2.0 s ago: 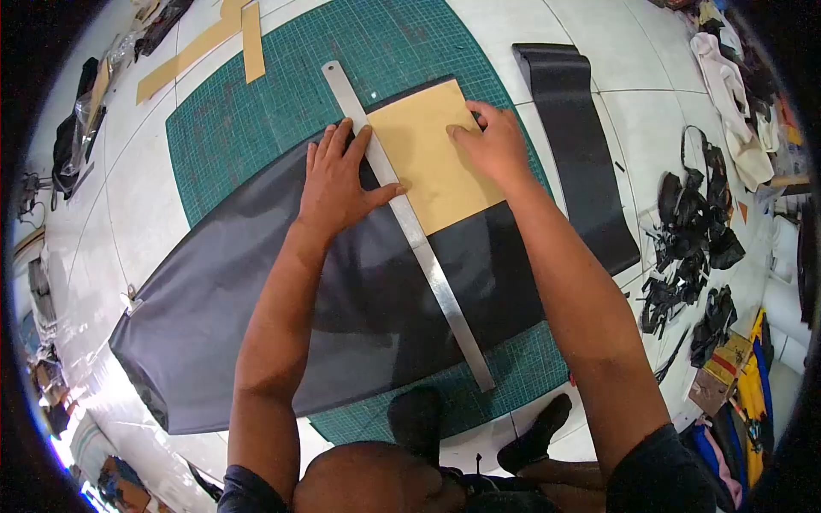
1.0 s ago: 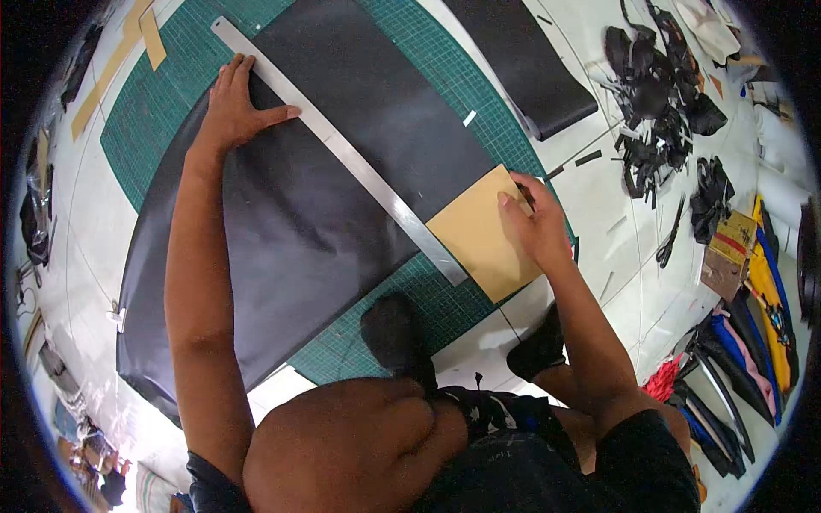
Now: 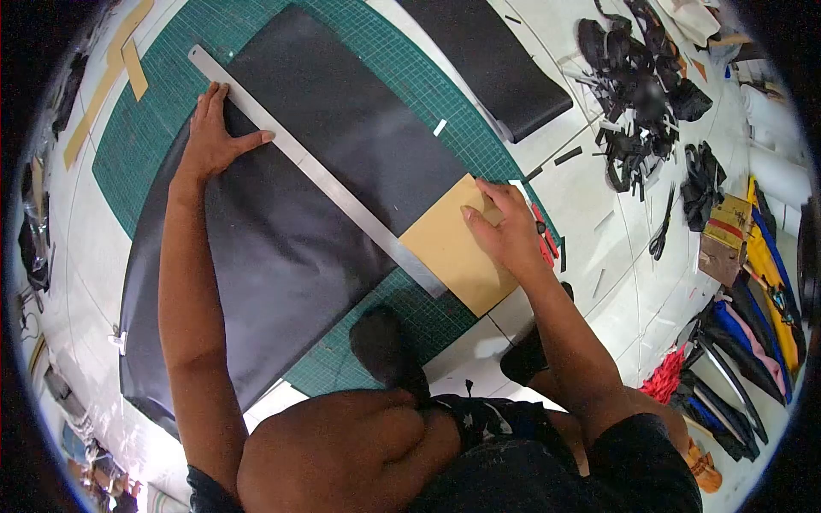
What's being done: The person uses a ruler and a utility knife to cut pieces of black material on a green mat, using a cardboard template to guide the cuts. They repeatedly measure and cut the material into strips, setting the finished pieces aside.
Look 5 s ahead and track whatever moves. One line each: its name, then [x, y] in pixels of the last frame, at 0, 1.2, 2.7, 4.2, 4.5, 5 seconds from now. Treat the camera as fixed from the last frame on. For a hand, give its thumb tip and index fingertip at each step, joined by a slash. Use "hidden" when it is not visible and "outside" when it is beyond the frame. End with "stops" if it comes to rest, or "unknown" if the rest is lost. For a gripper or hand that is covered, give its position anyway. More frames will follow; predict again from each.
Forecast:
tan rectangular cardboard template: [464, 245] [573, 212] [576, 218] stops
long steel ruler: [316, 171] [306, 163] [298, 160] stops
red utility knife: [544, 239] [544, 239] [198, 92] [468, 311] [491, 273] [489, 274]
black material strip: hidden hidden hidden hidden [350, 123] [354, 98]
left hand: [266, 136]/[222, 84] [263, 136]/[230, 100] [299, 169]/[236, 103] [299, 173]/[232, 103] [251, 82]/[221, 68] [261, 24]/[258, 18]
right hand: [470, 213]/[481, 182] [555, 211]/[569, 200] [244, 104]/[259, 90] [487, 330]/[496, 317] [491, 296]/[499, 284] [483, 296]/[494, 287]

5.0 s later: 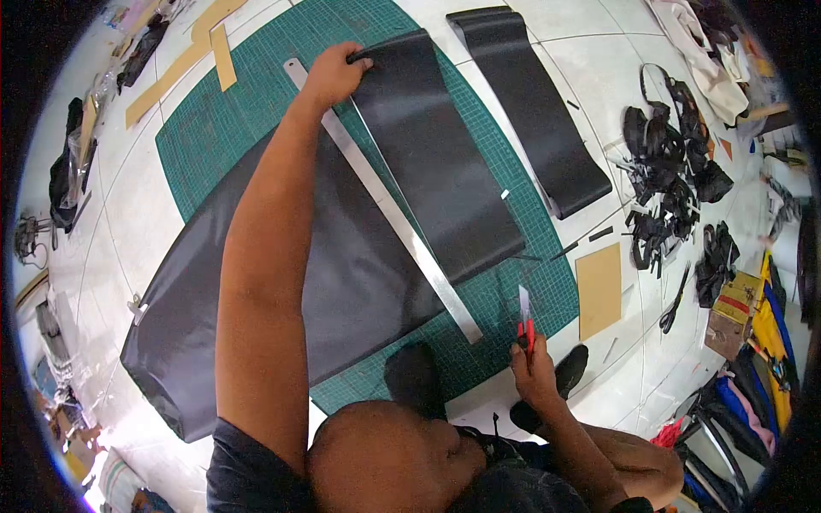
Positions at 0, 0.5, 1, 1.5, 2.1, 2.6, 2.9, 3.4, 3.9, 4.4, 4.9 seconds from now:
long steel ruler: [382, 196] [382, 196] [382, 196] [382, 196] [373, 203] [339, 247] [326, 240] [321, 238] [322, 242] [398, 196] [380, 195]
red utility knife: [526, 327] [530, 153] [618, 139] [591, 165] [458, 314] [483, 300] [476, 292] [468, 289] [468, 279] [542, 249] [551, 295]
large black sheet with clip: [314, 276] [314, 276] [314, 276] [291, 280] [287, 291] [307, 296] [308, 281] [302, 280] [291, 279] [341, 243] [330, 256]
black material strip: [434, 154] [439, 117] [546, 108] [535, 118] [542, 121] stops
left hand: [367, 62]/[362, 54] [380, 14]/[388, 7] outside [300, 137]/[283, 120] [291, 142]/[277, 127] [295, 142]/[279, 126] [287, 141]/[272, 125] [281, 135]/[264, 122] [286, 117]/[280, 109] [360, 72]/[348, 64] [363, 129]/[332, 97]
right hand: [515, 347]/[524, 340] [489, 177]/[517, 161] [588, 167]/[597, 150] [560, 177]/[581, 174] [449, 333]/[459, 317] [445, 309]/[461, 306] [441, 299]/[456, 299] [427, 298]/[446, 295] [432, 298]/[457, 290] [504, 261]/[528, 259] [540, 306]/[550, 307]

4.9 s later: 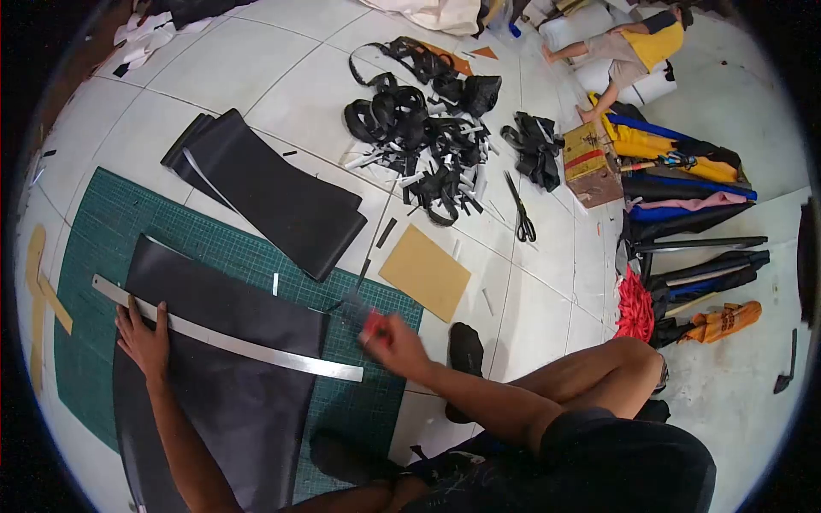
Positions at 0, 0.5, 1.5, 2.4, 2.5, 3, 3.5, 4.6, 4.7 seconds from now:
tan rectangular cardboard template: [425, 272] [417, 273] [318, 202] [159, 293] [158, 294] [154, 298] [154, 298] [296, 385] [296, 386]
red utility knife: [368, 322] [437, 248] [384, 154] [172, 234] [172, 235] [172, 237] [173, 238] [352, 311] [353, 312]
left hand: [159, 307]/[128, 297] [159, 314]/[127, 298] [177, 321]/[128, 310] [175, 339]/[127, 312] [175, 342]/[127, 314] [173, 347]/[128, 317] stops
right hand: [364, 339]/[380, 329] [416, 274]/[444, 255] [364, 171]/[364, 156] [167, 253]/[176, 240] [168, 254]/[177, 242] [168, 257]/[176, 244] [170, 256]/[177, 243] [344, 328]/[349, 320] [342, 329]/[349, 320]

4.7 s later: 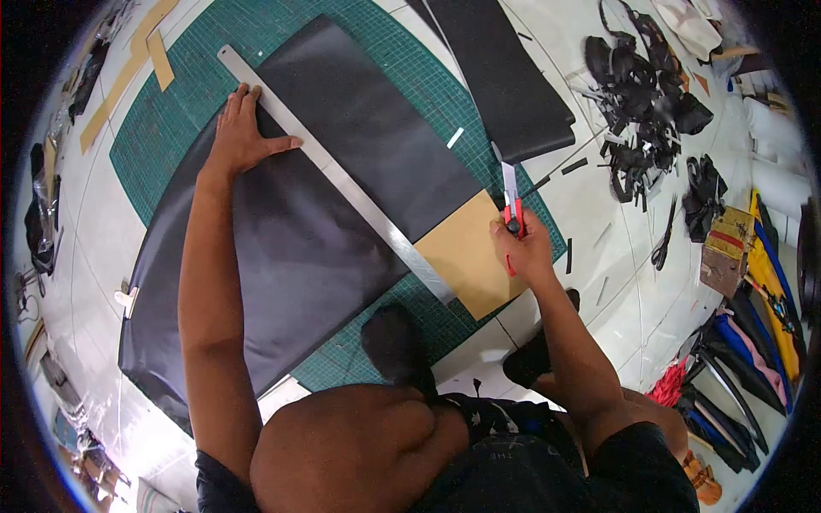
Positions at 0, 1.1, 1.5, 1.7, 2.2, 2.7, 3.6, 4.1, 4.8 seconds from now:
tan rectangular cardboard template: [472, 254] [525, 248] stops
red utility knife: [513, 215] [587, 207] [412, 116] [332, 102] [265, 85] [269, 92] [465, 301] [499, 223] [492, 215]
left hand: [294, 143]/[253, 87] [292, 146]/[259, 97] [318, 174]/[262, 102] [319, 171]/[260, 101] [319, 172]/[264, 100] [316, 170]/[264, 98] [319, 172]/[263, 101] [309, 144]/[257, 99] [281, 65]/[273, 60]
right hand: [494, 224]/[503, 219] [567, 200]/[575, 196] [411, 147]/[416, 128] [342, 133]/[356, 119] [271, 104]/[287, 94] [273, 111]/[290, 101] [477, 332]/[487, 316] [463, 218]/[480, 219] [450, 215]/[475, 205]

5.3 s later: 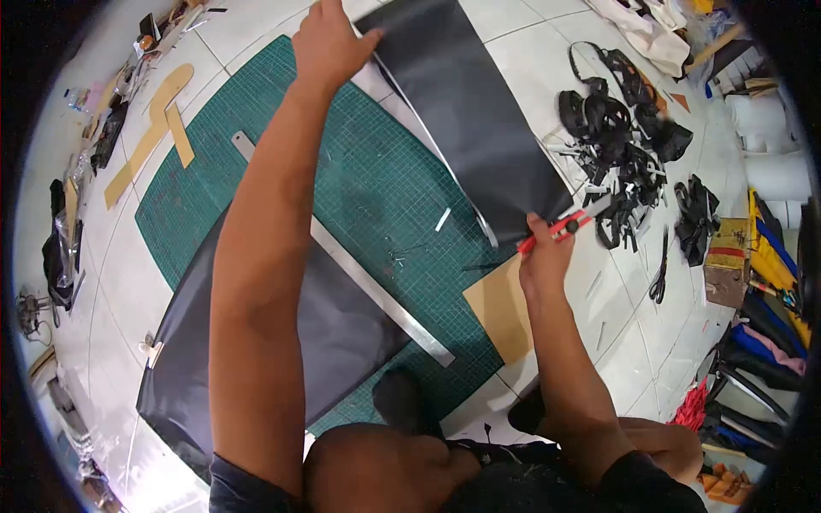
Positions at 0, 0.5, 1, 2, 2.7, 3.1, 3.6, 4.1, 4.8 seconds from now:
tan rectangular cardboard template: [503, 309] [503, 309] [503, 309] [503, 309] [503, 309] [503, 309] [494, 314] [511, 316] [317, 167]
long steel ruler: [336, 251] [336, 251] [338, 243] [303, 298] [299, 294] [337, 250] [338, 245] [334, 249] [345, 239]
red utility knife: [567, 227] [553, 231] [436, 326] [436, 319] [438, 316] [496, 265] [527, 279] [571, 263] [352, 92]
large black sheet with clip: [308, 333] [284, 333] [280, 336] [285, 336] [284, 323] [310, 291] stops
black material strip: [468, 115] [478, 139] stops
left hand: [375, 29]/outside [273, 207]/[248, 192] [263, 207]/[244, 194] [254, 204]/[238, 192] [252, 185]/[244, 181] [303, 130]/[292, 122] [303, 199]/[273, 163] [300, 230]/[264, 174] [309, 229]/[265, 171]
right hand: [527, 214]/[548, 206] [514, 222]/[539, 227] [422, 349]/[438, 332] [400, 328]/[420, 320] [405, 329]/[425, 321] [461, 277]/[481, 269] [504, 299]/[530, 281] [547, 287]/[561, 278] [331, 119]/[345, 112]

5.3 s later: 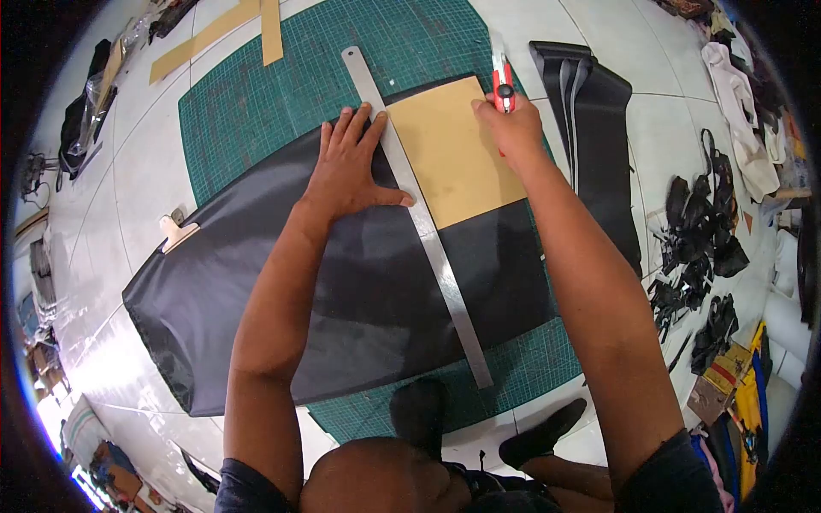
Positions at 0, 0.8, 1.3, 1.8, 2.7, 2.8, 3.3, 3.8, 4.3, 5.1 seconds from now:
tan rectangular cardboard template: [454, 153] [457, 152] [545, 329] [526, 364] [526, 361] [526, 360] [523, 360] [536, 325] [478, 213] [483, 218]
long steel ruler: [421, 217] [425, 226] [427, 232] [428, 240] [426, 239] [426, 239] [427, 240] [428, 237] stops
red utility knife: [503, 87] [499, 85] [608, 259] [569, 322] [567, 317] [566, 317] [565, 317] [599, 285] [531, 145] [551, 177]
right hand: [474, 104]/[487, 102] [475, 104]/[486, 107] [577, 278]/[582, 265] [548, 329]/[554, 322] [549, 326]/[555, 319] [548, 326]/[555, 319] [547, 327]/[555, 317] [571, 296]/[577, 285] [505, 163]/[519, 159] [536, 192]/[549, 188]

